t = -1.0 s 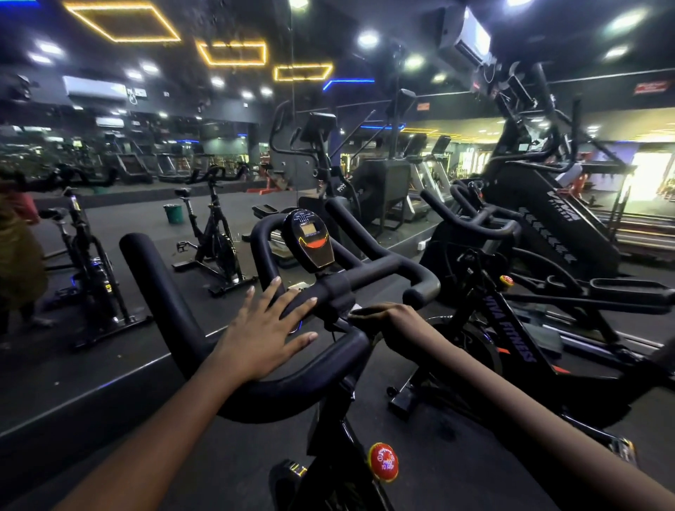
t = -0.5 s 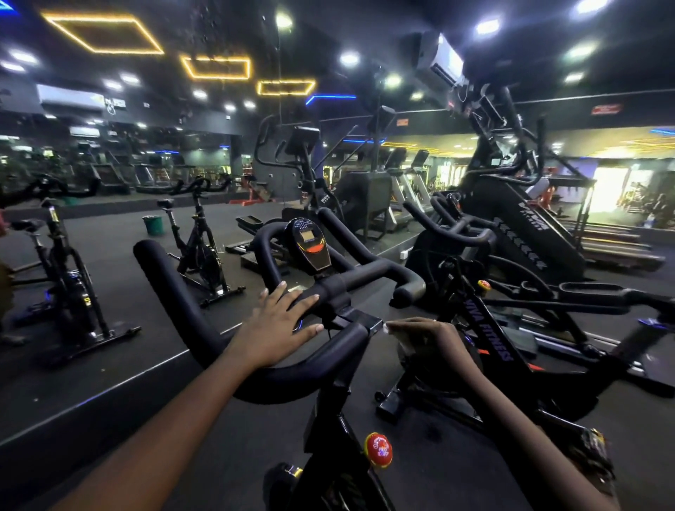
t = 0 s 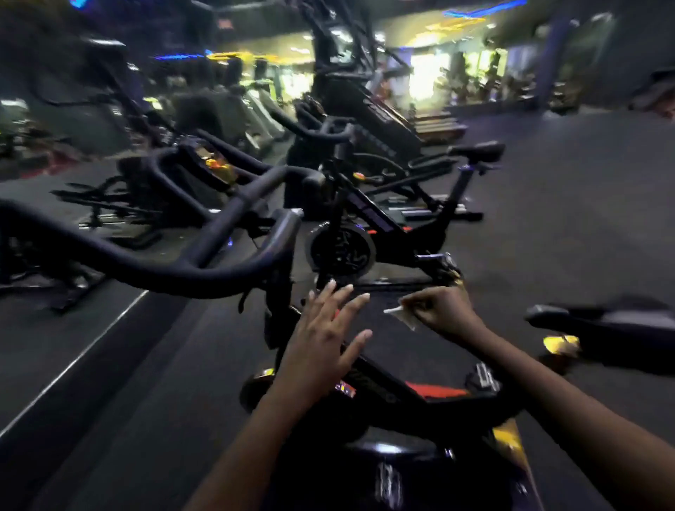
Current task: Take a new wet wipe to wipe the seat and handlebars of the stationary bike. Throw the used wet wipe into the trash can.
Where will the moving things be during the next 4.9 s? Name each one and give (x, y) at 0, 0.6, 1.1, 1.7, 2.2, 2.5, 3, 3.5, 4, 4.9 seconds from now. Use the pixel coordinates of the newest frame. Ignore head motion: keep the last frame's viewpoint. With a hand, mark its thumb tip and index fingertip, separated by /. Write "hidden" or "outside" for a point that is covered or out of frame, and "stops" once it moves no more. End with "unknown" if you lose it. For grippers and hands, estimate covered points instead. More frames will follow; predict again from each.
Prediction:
white wet wipe: (402, 315) outside outside outside outside outside outside outside outside outside
left hand: (370, 330)/(366, 292) outside/(622, 501) outside outside outside outside outside outside outside outside
right hand: (412, 309)/(405, 305) outside outside outside outside outside outside outside outside outside

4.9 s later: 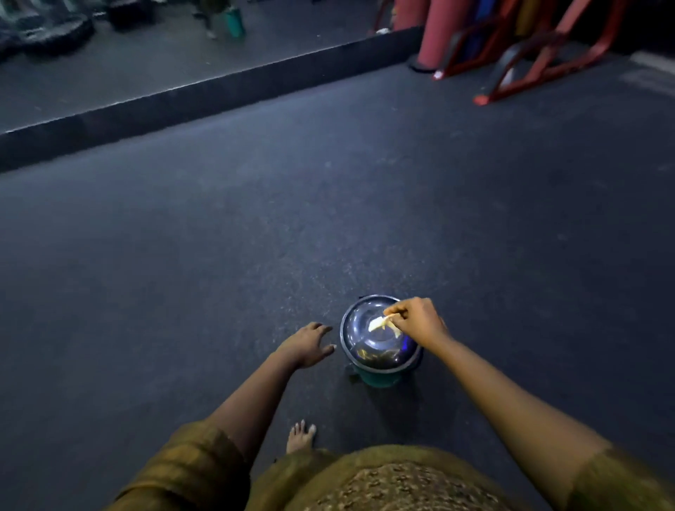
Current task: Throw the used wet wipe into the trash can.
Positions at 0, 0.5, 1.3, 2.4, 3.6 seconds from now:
white wet wipe: (383, 323) (337, 315) (320, 282) (324, 290) (288, 326)
left hand: (334, 341)/(328, 320) (291, 313)/(299, 300) (295, 277)/(302, 268) (293, 275)/(298, 266) (272, 324)/(288, 307)
right hand: (392, 320)/(385, 315) (350, 318)/(349, 311) (333, 281)/(333, 277) (335, 289)/(333, 289) (308, 337)/(317, 330)

